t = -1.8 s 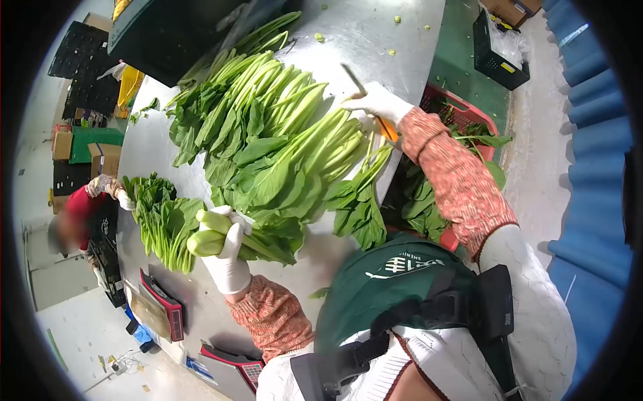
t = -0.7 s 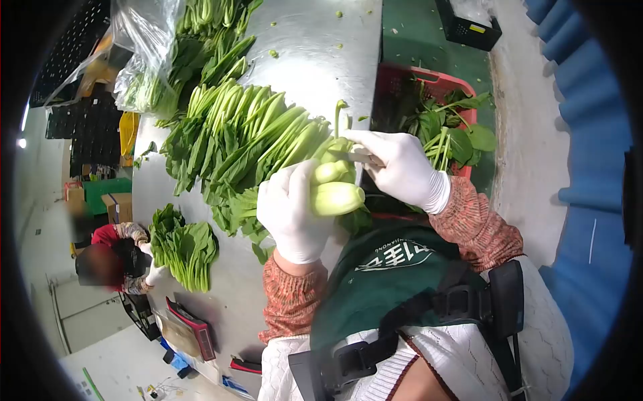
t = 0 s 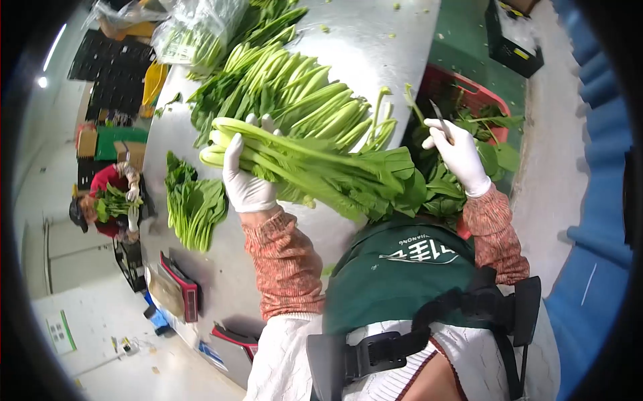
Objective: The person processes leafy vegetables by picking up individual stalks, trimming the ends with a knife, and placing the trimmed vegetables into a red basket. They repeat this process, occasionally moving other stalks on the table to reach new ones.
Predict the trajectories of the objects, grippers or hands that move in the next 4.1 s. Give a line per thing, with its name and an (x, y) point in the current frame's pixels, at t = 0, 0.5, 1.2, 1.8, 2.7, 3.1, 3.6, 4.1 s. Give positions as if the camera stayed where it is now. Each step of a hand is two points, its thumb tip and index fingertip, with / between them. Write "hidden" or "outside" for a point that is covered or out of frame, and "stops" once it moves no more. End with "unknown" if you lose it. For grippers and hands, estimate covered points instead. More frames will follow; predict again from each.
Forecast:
orange-handled utility knife: (447, 132) (420, 125) (390, 117) hidden hidden (388, 142) (390, 136) hidden
bunch of leafy green stalks: (306, 168) (260, 197) (186, 216) (212, 212) stops
bunch of leafy green stalks: hidden hidden hidden (305, 142) (356, 143) (353, 152) (340, 162) (316, 158)
left hand: (235, 139)/(243, 121) (192, 210)/(190, 199) (185, 245)/(170, 252) (266, 145)/(261, 137) (364, 147)/(354, 128) (364, 152)/(360, 138) (343, 165)/(348, 143) (322, 144)/(314, 139)
right hand: (434, 130)/(428, 123) (406, 128)/(400, 124) (380, 125)/(377, 122) (356, 103)/(357, 96) (396, 136)/(387, 124) (390, 140)/(373, 121) (371, 147)/(364, 141) (399, 128)/(397, 117)

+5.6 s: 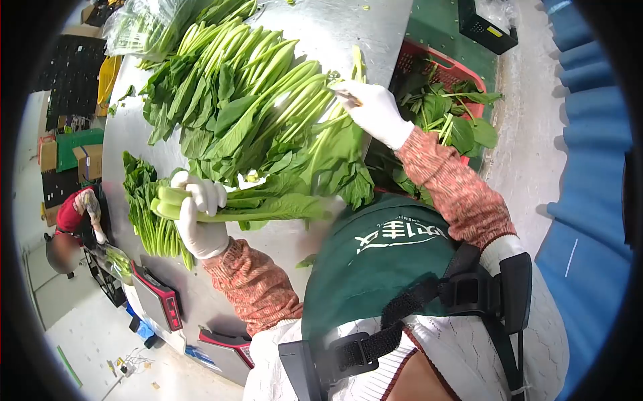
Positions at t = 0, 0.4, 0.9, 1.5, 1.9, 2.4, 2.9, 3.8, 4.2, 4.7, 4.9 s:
orange-handled utility knife: (352, 99) (364, 99) (394, 98) (405, 109) (388, 116) (429, 69) (396, 68) (341, 71) (346, 68) (372, 84) (366, 110)
bunch of leafy green stalks: (241, 204) (214, 202) (317, 157) (364, 158) (326, 154) (222, 183) (243, 179) (208, 192) (272, 147) (317, 138) (334, 142)
clump of trimmed outer leaves: (349, 175) (349, 175) (349, 175) (349, 175) (349, 175) (349, 175) (401, 147) (392, 150) hidden hidden hidden
left hand: (190, 197)/(186, 175) (212, 181)/(204, 175) (330, 146)/(325, 124) (358, 144)/(353, 123) (339, 147)/(331, 129) (184, 170)/(181, 156) (184, 172)/(186, 158) (202, 185)/(192, 176) (288, 145)/(278, 127) (334, 152)/(327, 136) (340, 156)/(333, 140)
right hand: (346, 99)/(340, 89) (350, 110)/(343, 99) (361, 116)/(349, 99) (378, 123)/(368, 116) (359, 131)/(359, 117) (406, 77)/(402, 65) (418, 122)/(416, 118) (321, 82)/(318, 74) (313, 75)/(305, 61) (363, 90)/(346, 67) (375, 106)/(354, 78)

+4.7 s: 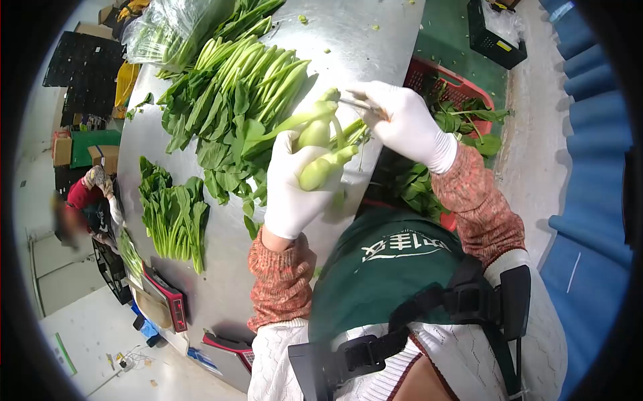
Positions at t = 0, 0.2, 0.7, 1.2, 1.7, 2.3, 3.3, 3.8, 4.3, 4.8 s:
orange-handled utility knife: (374, 108) (369, 132) (418, 100) (395, 124) (387, 120) hidden (396, 162) (395, 120) (411, 129) (402, 120)
bunch of leafy green stalks: (318, 160) (327, 165) (270, 178) (238, 223) (231, 245) (181, 211) (188, 218) stops
bunch of leafy green stalks: hidden hidden hidden (299, 132) (299, 132) (299, 132) (341, 117) (347, 126) (339, 134) (294, 151)
clump of trimmed outer leaves: hidden hidden (349, 144) (349, 144) (349, 144) (337, 167) (381, 146) hidden hidden hidden
left hand: (337, 171)/(331, 157) (343, 175)/(337, 160) (179, 200)/(180, 171) (164, 240)/(149, 218) (174, 254)/(176, 227) (169, 231)/(176, 228) (350, 122)/(339, 112) (351, 128)/(346, 111) (339, 139)/(340, 114) (212, 148)/(218, 128)
right hand: (365, 114)/(350, 92) (377, 128)/(358, 102) (406, 99)/(402, 97) (382, 126)/(377, 122) (373, 124)/(369, 123) (323, 143)/(312, 129) (385, 162)/(380, 147) (396, 122)/(389, 101) (409, 133)/(403, 130) (392, 123)/(385, 118)

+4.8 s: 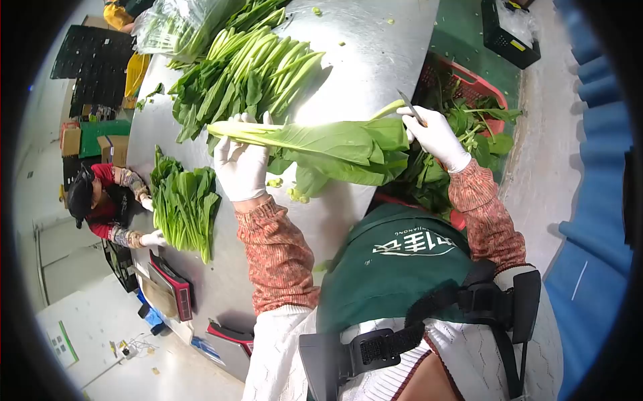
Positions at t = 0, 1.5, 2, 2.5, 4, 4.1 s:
orange-handled utility knife: (417, 115) (328, 78) (398, 119) (479, 138) (394, 114) (386, 118)
bunch of leafy green stalks: (306, 143) (317, 126) (364, 137) (286, 131) (196, 210) (200, 213)
left hand: (224, 139)/(230, 118) (306, 108)/(298, 93) (375, 133)/(371, 109) (183, 149)/(186, 124) (168, 171)/(164, 174) (178, 141)/(167, 143)
right hand: (407, 119)/(399, 113) (315, 82)/(320, 77) (403, 117)/(400, 102) (469, 125)/(463, 124) (383, 116)/(382, 116) (376, 121)/(375, 121)

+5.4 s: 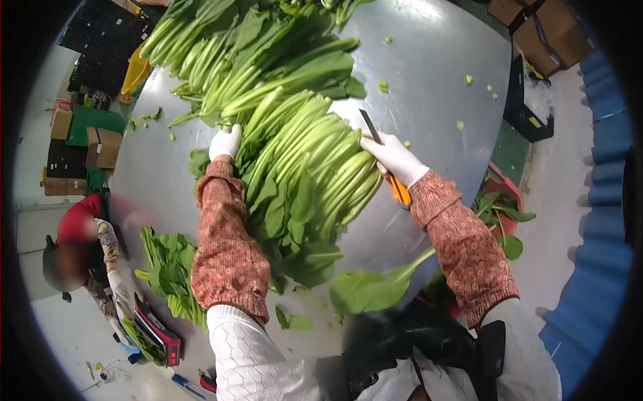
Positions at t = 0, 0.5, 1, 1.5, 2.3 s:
orange-handled utility knife: (384, 155) (447, 260) (477, 262) (518, 278) (554, 317)
large pile of leafy greens: (301, 180) (369, 268) (418, 323) stops
single leafy green stalk: (286, 85) (379, 156) (404, 162) (480, 348) (501, 370)
left hand: (238, 124)/(234, 132) (320, 175)/(308, 180) (347, 167)/(342, 147) (496, 347)/(508, 297) (519, 356)/(530, 335)
right hand: (363, 142)/(359, 143) (435, 249)/(428, 239) (470, 249)/(460, 243) (510, 273)/(514, 256) (542, 323)/(541, 308)

